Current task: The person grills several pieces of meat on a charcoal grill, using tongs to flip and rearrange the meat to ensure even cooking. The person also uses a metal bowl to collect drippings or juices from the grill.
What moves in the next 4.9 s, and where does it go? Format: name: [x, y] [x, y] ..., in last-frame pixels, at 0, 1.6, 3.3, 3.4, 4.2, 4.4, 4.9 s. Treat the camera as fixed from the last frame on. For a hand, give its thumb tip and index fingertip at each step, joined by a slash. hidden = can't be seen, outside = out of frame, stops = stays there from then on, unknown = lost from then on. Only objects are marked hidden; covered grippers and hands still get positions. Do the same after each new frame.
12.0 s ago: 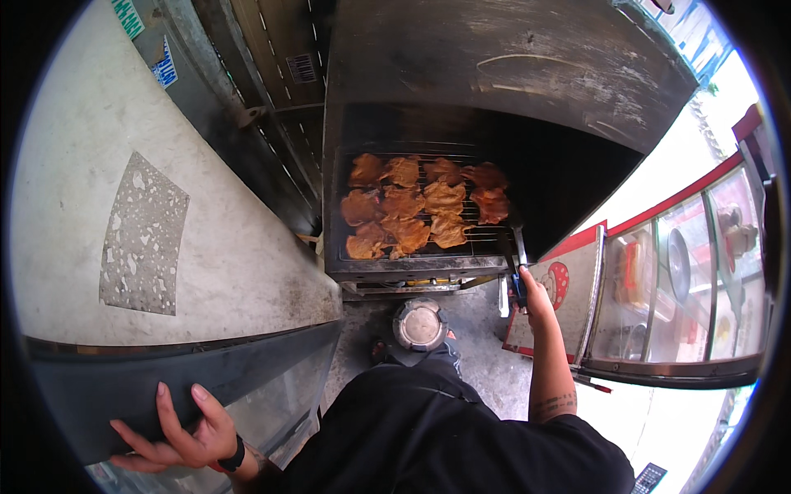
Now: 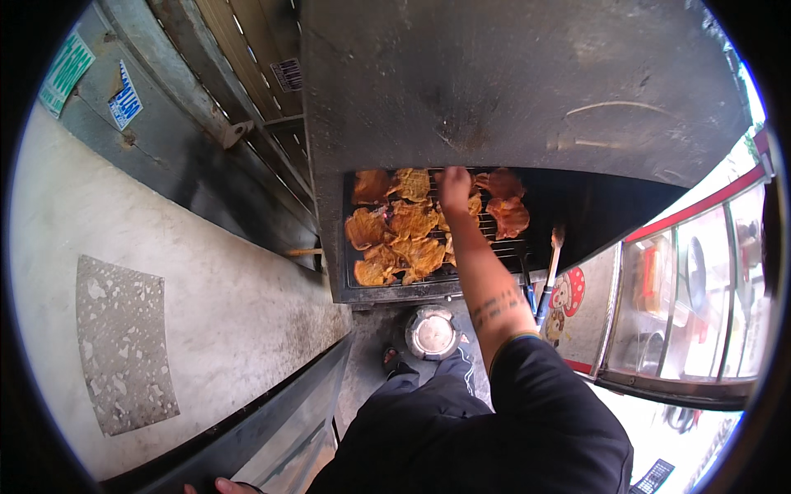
metal tongs with blue handles: [529, 287] hidden [521, 300] [521, 300] [488, 260] [470, 250] [454, 250]
stainless steel bowl: hidden [654, 373] [352, 461] [354, 460] [380, 351] [378, 363] [387, 371]
left hand: [221, 481]/[183, 483] outside [331, 491]/outside [333, 491]/outside [379, 393]/[365, 377] [380, 403]/[382, 390] [386, 413]/[397, 409]
right hand: [446, 158]/[440, 158] [639, 382]/[633, 387] [524, 286]/[505, 290] [523, 285]/[503, 291] [490, 257]/[489, 270] [472, 247]/[471, 264] [469, 259]/[471, 240]

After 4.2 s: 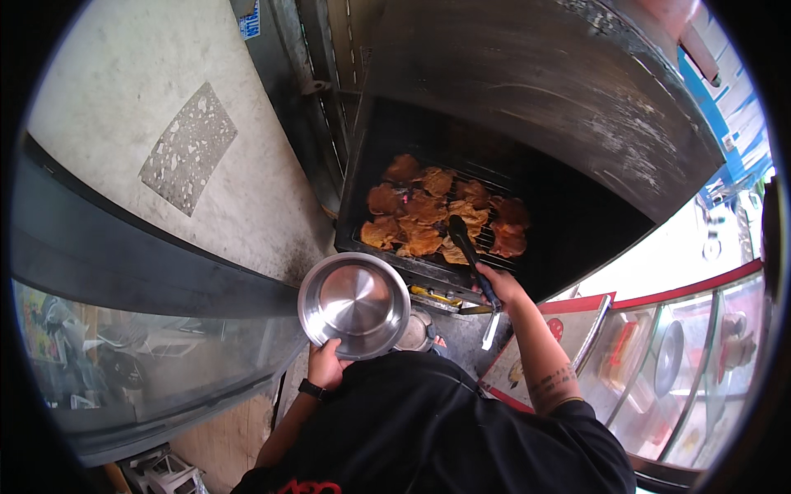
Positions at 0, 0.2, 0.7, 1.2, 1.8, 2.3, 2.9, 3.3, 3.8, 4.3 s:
metal tongs with blue handles: [475, 262] [463, 249] [449, 243] [480, 247] [466, 239] [451, 235] [448, 257] [452, 247] [466, 270] [458, 263]
stainless steel bowl: [353, 305] [347, 318] [352, 325] [353, 326] [355, 325] [356, 324] [357, 325] [362, 323] [359, 324] [368, 318]
browned grilled meat slice: [426, 207] [426, 207] [422, 207] [465, 219] [428, 204] [428, 194] [427, 204] stops
orange-brown grilled meat slice: [421, 240] [421, 240] [421, 240] [421, 240] [421, 240] [421, 240] [421, 240] [421, 240] [421, 240] [432, 224]
left hand: [335, 340]/[330, 324] [332, 353]/[339, 344] [332, 361]/[344, 363] [332, 360]/[349, 357] [336, 360]/[352, 355] [337, 359]/[354, 355] [337, 359]/[353, 355] [340, 357]/[357, 353] [339, 357]/[356, 352] [344, 351]/[361, 348]
right hand: [478, 264]/[474, 279] [467, 252]/[461, 267] [461, 261]/[468, 246] [474, 255]/[482, 240] [473, 256]/[477, 262] [451, 236]/[447, 249] [449, 254]/[443, 270] [452, 246]/[446, 260] [470, 275]/[469, 288] [464, 288]/[473, 285]

